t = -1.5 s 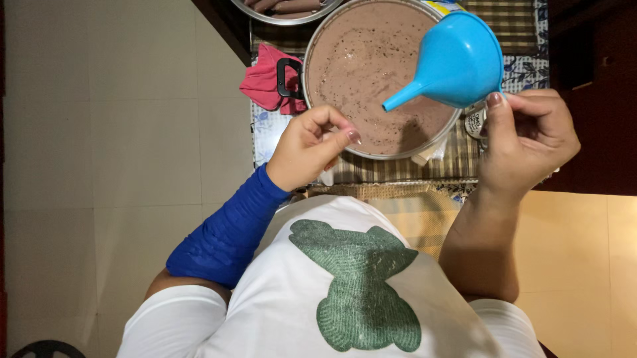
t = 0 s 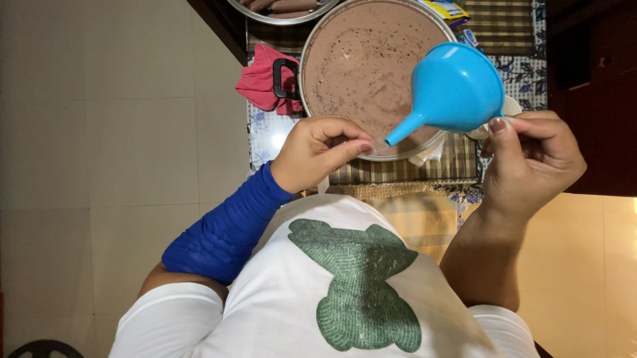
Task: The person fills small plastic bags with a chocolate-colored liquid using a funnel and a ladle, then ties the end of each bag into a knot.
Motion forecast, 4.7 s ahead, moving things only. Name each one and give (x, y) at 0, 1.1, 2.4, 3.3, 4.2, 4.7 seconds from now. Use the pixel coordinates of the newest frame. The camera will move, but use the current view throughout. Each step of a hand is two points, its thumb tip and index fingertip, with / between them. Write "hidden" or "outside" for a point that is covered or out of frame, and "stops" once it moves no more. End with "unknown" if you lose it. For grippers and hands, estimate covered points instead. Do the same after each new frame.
blue plastic funnel: (453, 91) (310, 121) (318, 111) (327, 107) (329, 94) (319, 95)
white plastic ladle: hidden (502, 119) (448, 104) (422, 105) (408, 72) (362, 75)
narrow clear plastic bag: (343, 167) hidden hidden hidden (314, 153) (304, 151)
left hand: (362, 146)/(368, 143) (306, 148)/(310, 136) (313, 136)/(310, 117) (321, 132)/(318, 116) (319, 118)/(315, 106) (312, 117)/(307, 101)
right hand: (497, 118)/(509, 125) (493, 131)/(511, 118) (467, 145)/(468, 134) (455, 140)/(458, 130) (476, 118)/(474, 103) (432, 117)/(433, 100)

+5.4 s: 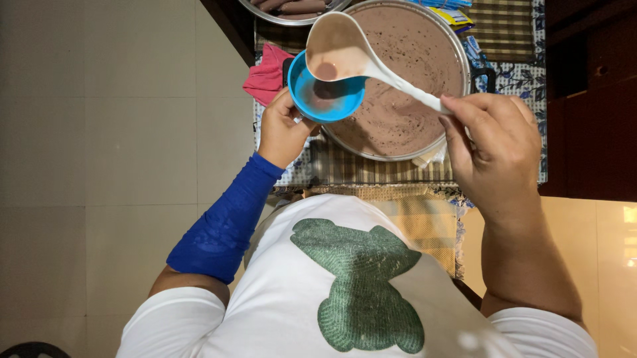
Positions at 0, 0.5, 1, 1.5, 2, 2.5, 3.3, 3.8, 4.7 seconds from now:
blue plastic funnel: (326, 92) (321, 78) (326, 81) (334, 93) (333, 90) (332, 94) (338, 105) (361, 114) (543, 65)
white plastic ladle: (372, 67) (425, 52) (430, 80) (386, 79) (438, 79) (476, 104) (511, 130) (543, 146) (543, 146)
narrow clear plastic bag: (315, 147) (313, 147) (317, 151) (323, 150) (321, 145) (321, 145) (318, 160) (336, 165) (354, 148)
left hand: (321, 113)/(316, 95) (318, 114)/(318, 99) (321, 116)/(320, 101) (328, 120)/(326, 103) (324, 124)/(322, 108) (320, 127)/(317, 111) (325, 140)/(321, 116) (341, 153)/(343, 131) (346, 149)/(358, 127)
right hand: (442, 114)/(447, 103) (488, 110)/(489, 94) (464, 126)/(469, 113) (441, 135)/(446, 126) (461, 137)/(469, 124) (490, 152)/(496, 141) (513, 144)/(525, 135) (403, 119)/(409, 113) (574, 110)/(575, 102)

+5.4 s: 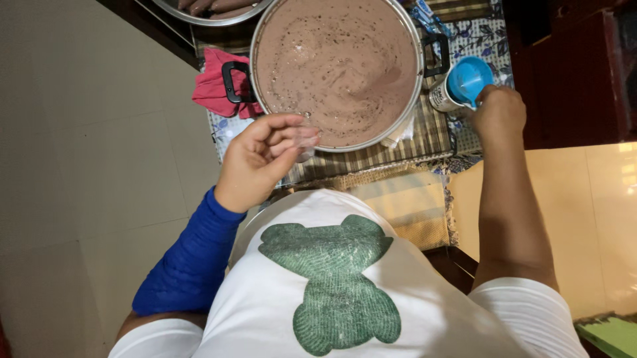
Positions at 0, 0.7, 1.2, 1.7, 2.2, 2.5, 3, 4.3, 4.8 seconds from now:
blue plastic funnel: (470, 80) (423, 114) stops
narrow clear plastic bag: (303, 147) (321, 124) (311, 129) (319, 134) (326, 134) (312, 141) (321, 132) (334, 129) (334, 122)
left hand: (295, 149)/(299, 119) (322, 129)/(297, 61) (321, 127)/(342, 121) (315, 143)/(331, 141) (317, 147)/(342, 138) (325, 147)/(336, 137) (327, 150)/(342, 139) (331, 130)/(346, 143) (332, 121)/(340, 139)
right hand: (469, 108)/(481, 99) (329, 120)/(326, 102) (316, 133)/(307, 118) (319, 131)/(311, 118) (326, 122)/(323, 114) (313, 139)/(304, 127) (320, 124)/(316, 111) (355, 73)/(353, 68) (388, 44)/(377, 42)

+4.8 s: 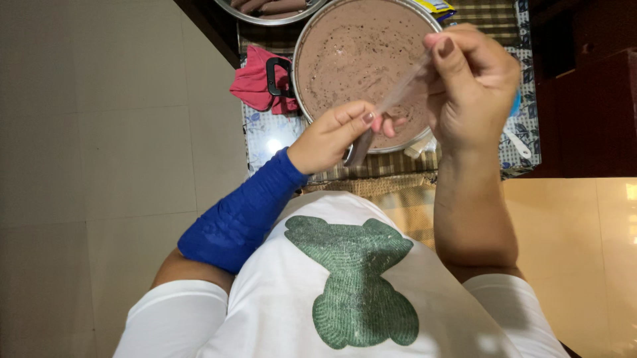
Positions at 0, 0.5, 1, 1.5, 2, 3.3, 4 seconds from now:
narrow clear plastic bag: (376, 114) (373, 111) (373, 128) (375, 110) (378, 114) (378, 133) (335, 95)
left hand: (371, 115)/(376, 133) (364, 113)/(376, 128) (368, 121)/(382, 134) (365, 109)/(386, 114) (374, 111)/(386, 127) (379, 124)/(385, 135) (315, 67)/(323, 66)
right hand: (445, 42)/(434, 40) (400, 104)/(375, 87) (384, 125)/(377, 112) (382, 103)/(381, 88) (393, 119)/(375, 93) (391, 100)/(395, 97) (340, 143)/(360, 113)

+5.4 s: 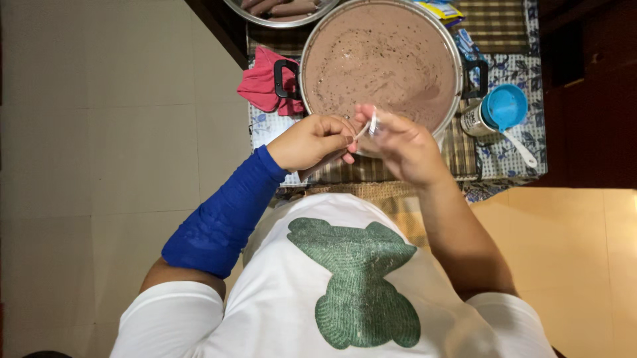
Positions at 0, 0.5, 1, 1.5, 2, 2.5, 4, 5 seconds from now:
narrow clear plastic bag: (333, 155) (330, 153) (343, 123) (410, 160) (356, 128) (353, 124) (347, 137) (364, 134)
left hand: (350, 140)/(350, 151) (349, 138)/(350, 149) (359, 84)/(357, 73) (370, 175)/(377, 167) (342, 124)/(353, 121) (351, 109)/(360, 106) (350, 118)/(354, 123) (356, 139)/(361, 147)
right hand: (377, 136)/(366, 120) (369, 132)/(359, 118) (360, 133)/(355, 153) (409, 143)/(402, 148) (386, 125)/(382, 140) (342, 127)/(370, 114) (371, 124)/(375, 116) (369, 126)/(377, 127)

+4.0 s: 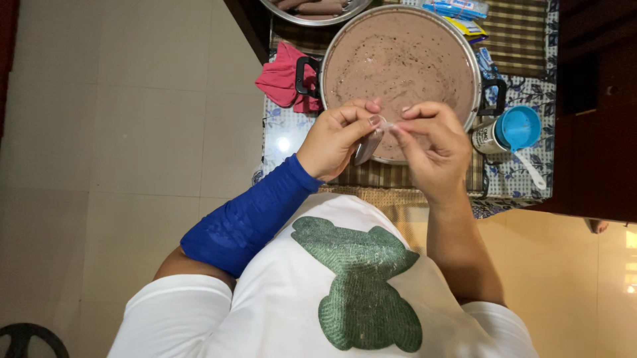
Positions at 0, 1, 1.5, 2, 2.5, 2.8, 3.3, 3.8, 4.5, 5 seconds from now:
narrow clear plastic bag: (370, 142) (389, 141) (399, 155) outside outside outside hidden hidden hidden hidden
bunch of empty plastic bags: hidden hidden (464, 158) (464, 158) (464, 158) (461, 157) (436, 182) (323, 157) (314, 145) (305, 151)
left hand: (372, 123)/(375, 128) (374, 144)/(379, 153) (383, 170)/(408, 138) (300, 0)/outside (313, 10)/outside (301, 56)/(297, 35) (286, 117)/(285, 110) (306, 174)/(308, 168) (319, 156)/(307, 126) (308, 135)/(305, 134)
right hand: (394, 131)/(400, 124) (396, 134)/(404, 136) (467, 117)/(475, 110) (490, 167)/(504, 153) (471, 141)/(483, 142) (490, 129)/(478, 130) (434, 168)/(426, 168) (315, 169)/(319, 159) (319, 162)/(316, 139) (477, 163)/(501, 158)

